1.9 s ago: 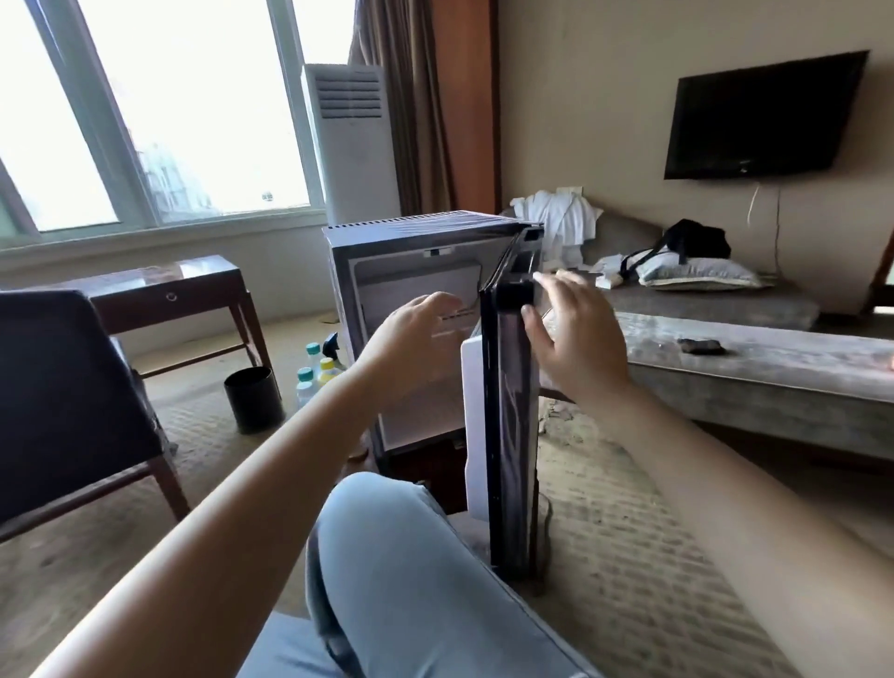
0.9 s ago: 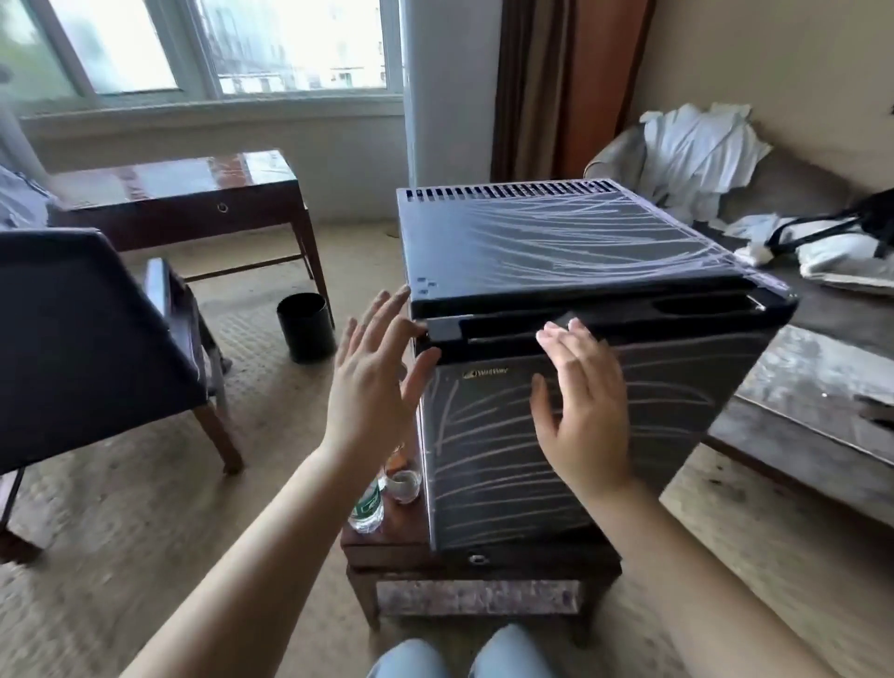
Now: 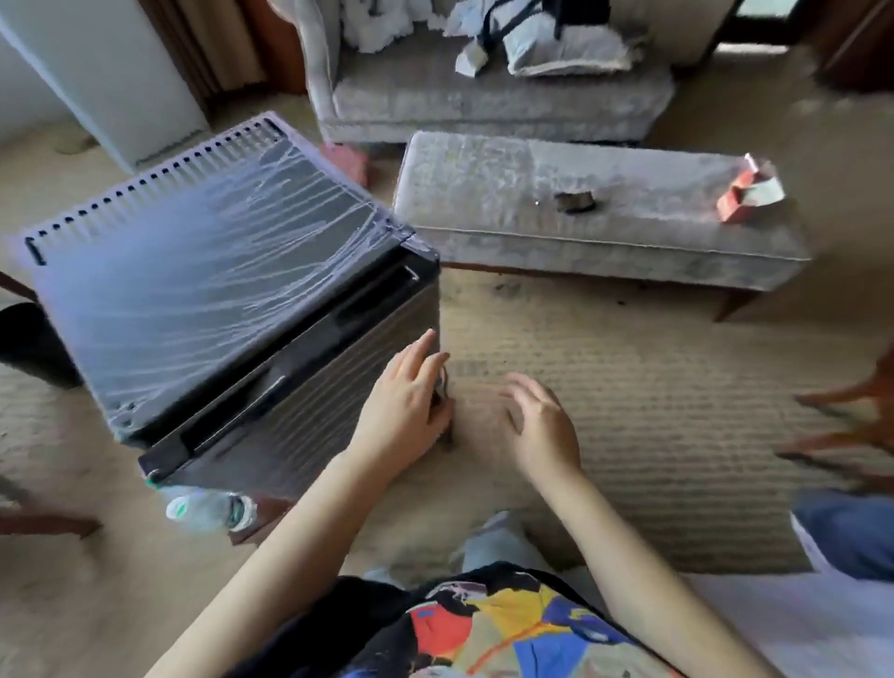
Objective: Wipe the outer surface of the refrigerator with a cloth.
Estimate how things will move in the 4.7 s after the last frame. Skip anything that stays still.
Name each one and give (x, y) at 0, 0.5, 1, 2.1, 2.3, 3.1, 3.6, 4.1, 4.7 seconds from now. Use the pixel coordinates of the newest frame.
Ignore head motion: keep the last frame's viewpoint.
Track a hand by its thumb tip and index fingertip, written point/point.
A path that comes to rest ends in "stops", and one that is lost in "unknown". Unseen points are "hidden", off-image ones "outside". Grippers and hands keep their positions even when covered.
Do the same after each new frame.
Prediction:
brown cloth: (574, 201) (574, 201) (574, 201) (570, 173) (566, 112) (501, 24) (436, 113) (278, 94) (101, 138)
left hand: (442, 408)/(436, 363) (594, 264)/(586, 229) (582, 162)/(573, 148) (544, 171)/(540, 172) (551, 122)/(545, 120) (486, 43)/(468, 38) (365, 99)/(362, 89) (200, 28)/(195, 81) outside
right hand: (503, 410)/(496, 394) (676, 321)/(676, 306) (628, 179)/(624, 174) (576, 167)/(578, 167) (576, 103)/(577, 101) outside (408, 29)/outside outside (163, 30)/(155, 40)

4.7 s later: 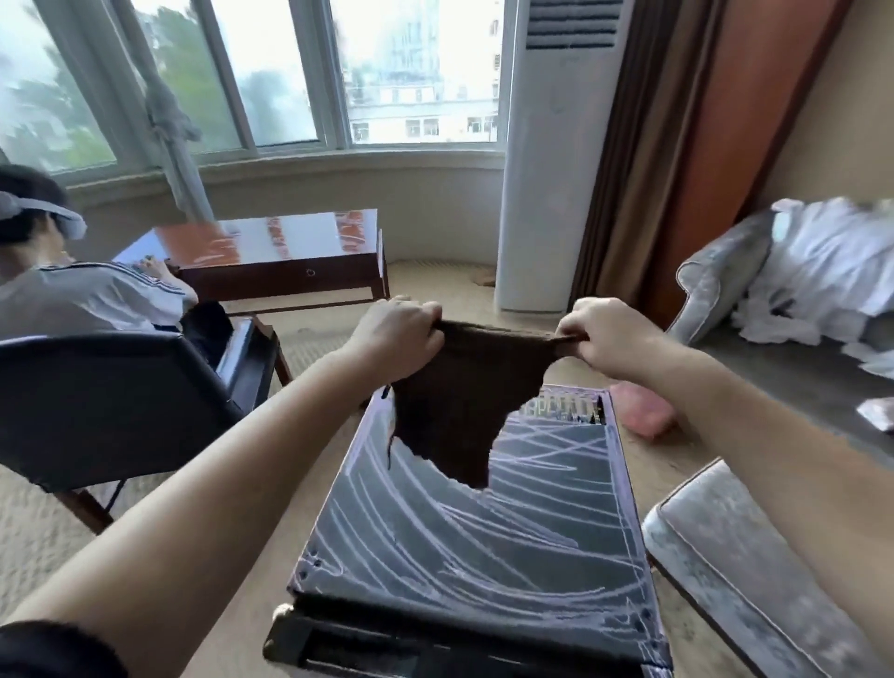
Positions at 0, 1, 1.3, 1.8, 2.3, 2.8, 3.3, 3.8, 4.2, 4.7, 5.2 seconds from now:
brown cloth: (468, 394) (464, 456) (467, 454) (465, 454) (464, 452) (465, 452) (460, 449) (420, 436) (399, 368) (387, 368) (409, 364)
left hand: (433, 326)/(427, 321) (423, 472)/(422, 460) (405, 488)/(417, 460) (408, 499)/(431, 454) (406, 486)/(415, 470) (430, 428)/(439, 412) (421, 451)/(428, 438) (360, 440)/(368, 426) (342, 434)/(347, 423) (350, 433)/(354, 437) (352, 433)/(353, 436)
right hand: (571, 346)/(560, 347) (508, 492)/(517, 486) (506, 500)/(504, 487) (508, 507)/(506, 503) (505, 502)/(505, 497) (505, 440)/(513, 427) (505, 445)/(499, 432) (398, 455)/(408, 418) (408, 370)/(394, 359) (388, 379)/(385, 375) (415, 370)/(409, 368)

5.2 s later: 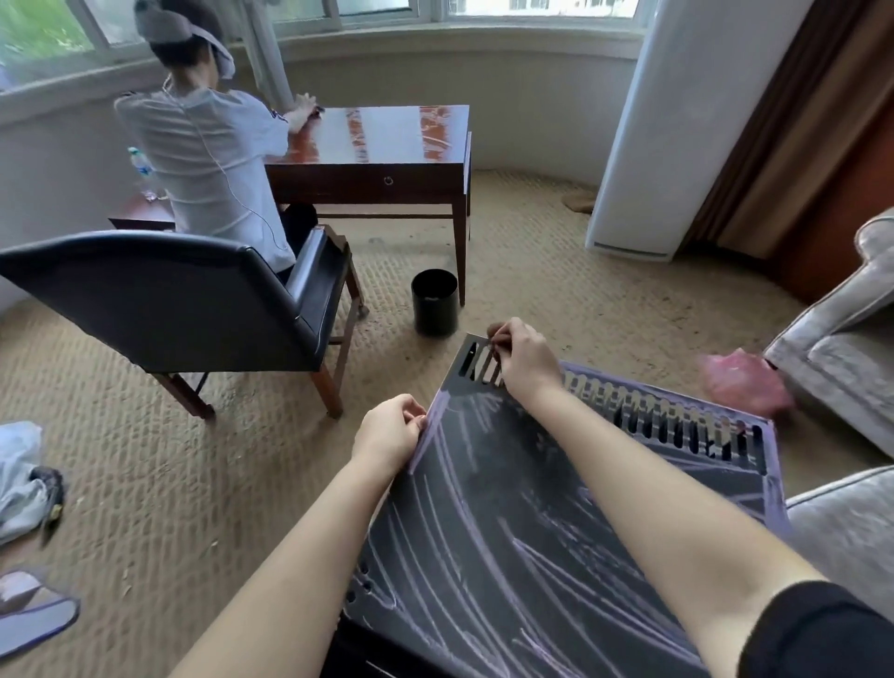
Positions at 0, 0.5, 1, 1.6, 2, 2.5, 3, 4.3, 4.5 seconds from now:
brown cloth: (499, 335) (548, 348) (549, 366) (627, 380) (588, 370) (719, 410) (738, 428) (754, 420) (737, 464)
left hand: (421, 414)/(421, 419) (422, 412)/(421, 417) (430, 390)/(430, 378) (515, 377)/(520, 351) (547, 364)/(550, 346) (566, 376)/(570, 363) (585, 384)/(587, 370) (633, 411)/(648, 387) (637, 409)/(648, 389)
right hand: (505, 344)/(498, 341) (563, 357)/(548, 345) (564, 387)/(542, 370) (642, 398)/(621, 365) (576, 385)/(582, 368) (723, 424)/(719, 410) (753, 436)/(729, 416) (764, 428)/(743, 404) (747, 482)/(722, 458)

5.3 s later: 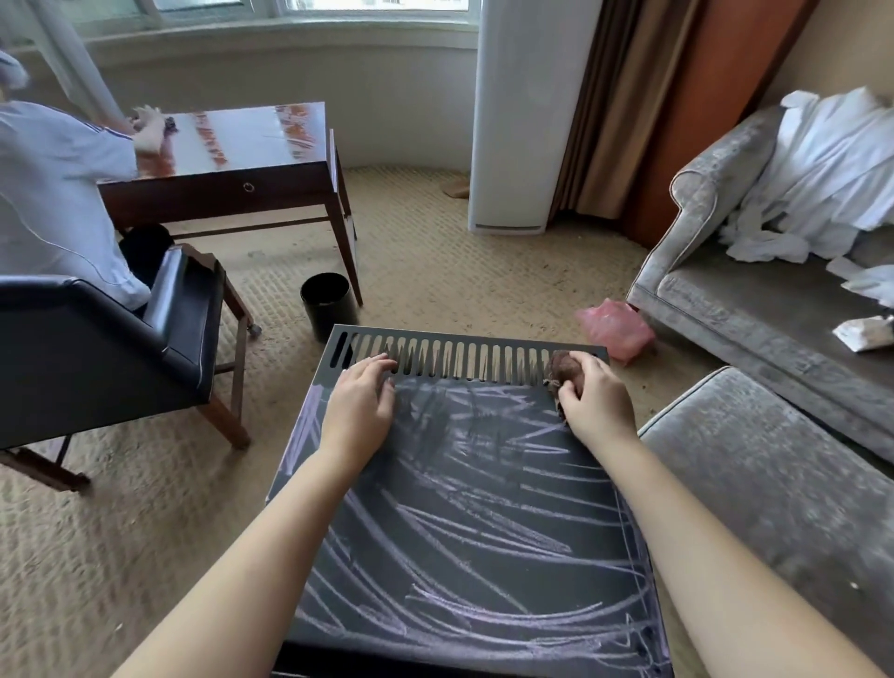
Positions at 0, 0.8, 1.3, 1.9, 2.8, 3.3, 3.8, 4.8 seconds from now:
brown cloth: (564, 372) (467, 371) (471, 370) (347, 358) (229, 541) (204, 628) (245, 551) (532, 391)
left hand: (386, 380)/(390, 359) (320, 401)/(325, 380) (289, 411)/(293, 389) (204, 452)/(223, 433) (212, 478)/(231, 464) (210, 509)/(226, 492) (210, 515)/(231, 497) (310, 452)/(308, 429)
right hand: (569, 382)/(570, 354) (470, 383)/(463, 358) (474, 380)/(472, 361) (353, 364)/(344, 352) (245, 547)/(220, 533) (220, 642)/(187, 630) (256, 572)/(229, 555) (532, 400)/(539, 385)

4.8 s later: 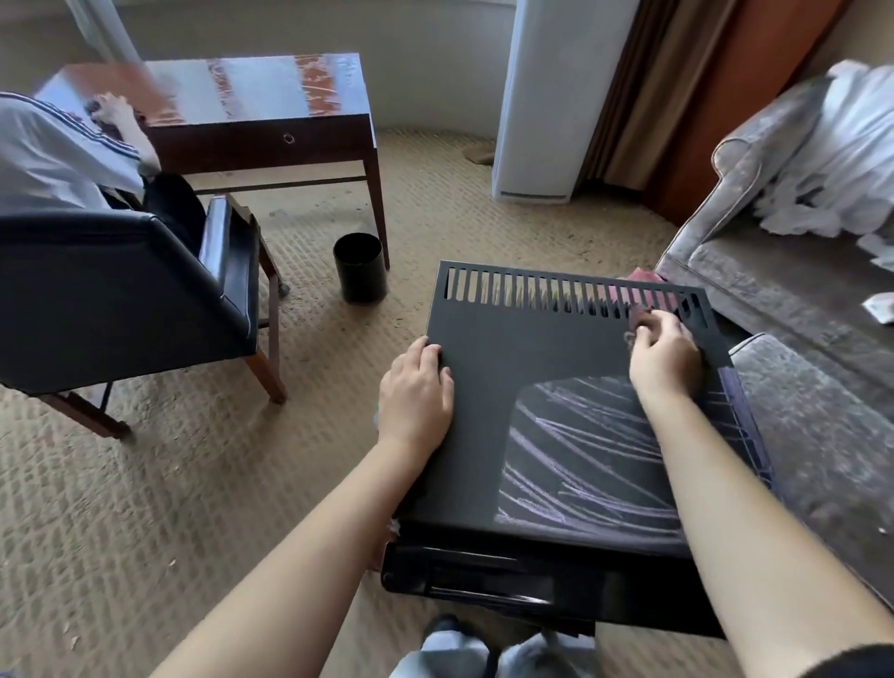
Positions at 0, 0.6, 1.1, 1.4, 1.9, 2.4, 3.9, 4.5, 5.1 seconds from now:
brown cloth: (643, 324) (609, 337) (571, 365) (714, 342) (730, 408) (749, 484) (702, 454) (567, 418) (565, 467)
left hand: (441, 372)/(433, 352) (444, 375)/(434, 371) (520, 350)/(511, 339) (526, 339)/(515, 331) (664, 372)/(660, 355) (649, 426)/(645, 403) (550, 481)/(536, 455) (453, 454)/(438, 436) (439, 439)/(437, 422)
right hand: (645, 332)/(648, 320) (613, 346)/(609, 326) (579, 385)/(558, 361) (716, 354)/(700, 330) (740, 420)/(722, 401) (770, 508)/(747, 492) (716, 474)/(696, 448) (562, 432)/(543, 401) (558, 480)/(545, 443)

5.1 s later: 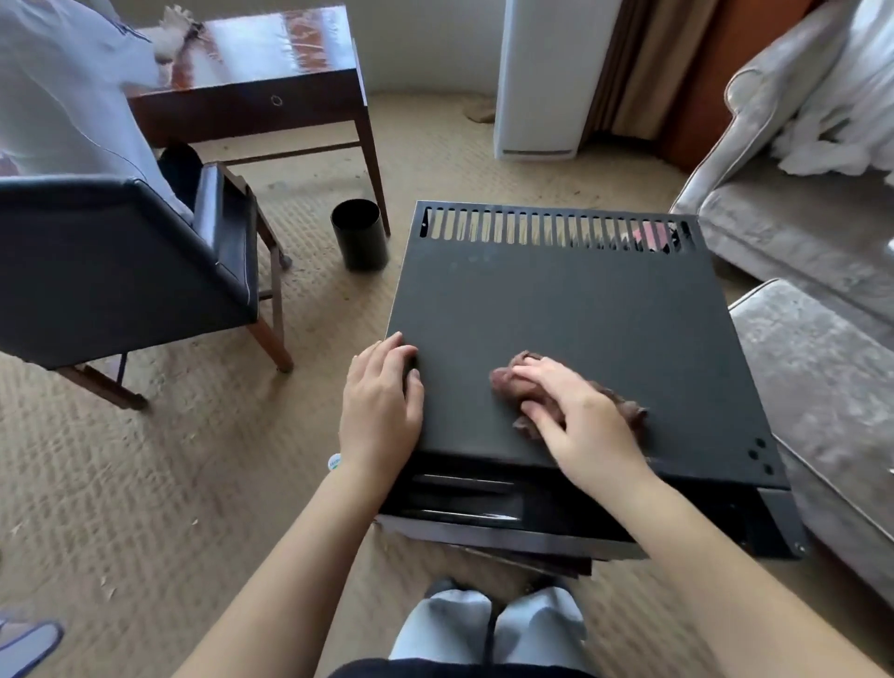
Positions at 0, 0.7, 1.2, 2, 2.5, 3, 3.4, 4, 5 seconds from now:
brown cloth: (538, 394) (719, 437) (539, 351) (583, 225) (474, 221) (692, 280) (714, 368) (756, 556) (413, 493)
left hand: (410, 371)/(410, 357) (424, 379)/(418, 362) (388, 361)/(394, 328) (403, 258)/(402, 235) (431, 239)/(429, 221) (578, 268)/(584, 243) (627, 348)/(624, 333) (571, 430)/(574, 416) (372, 495)/(383, 481)
right hand: (531, 407)/(518, 372) (725, 449)/(734, 420) (531, 355)/(529, 324) (576, 227)/(579, 213) (487, 229)/(470, 213) (713, 271)/(687, 251) (719, 381)/(706, 358) (750, 556)/(723, 525) (412, 493)/(416, 476)

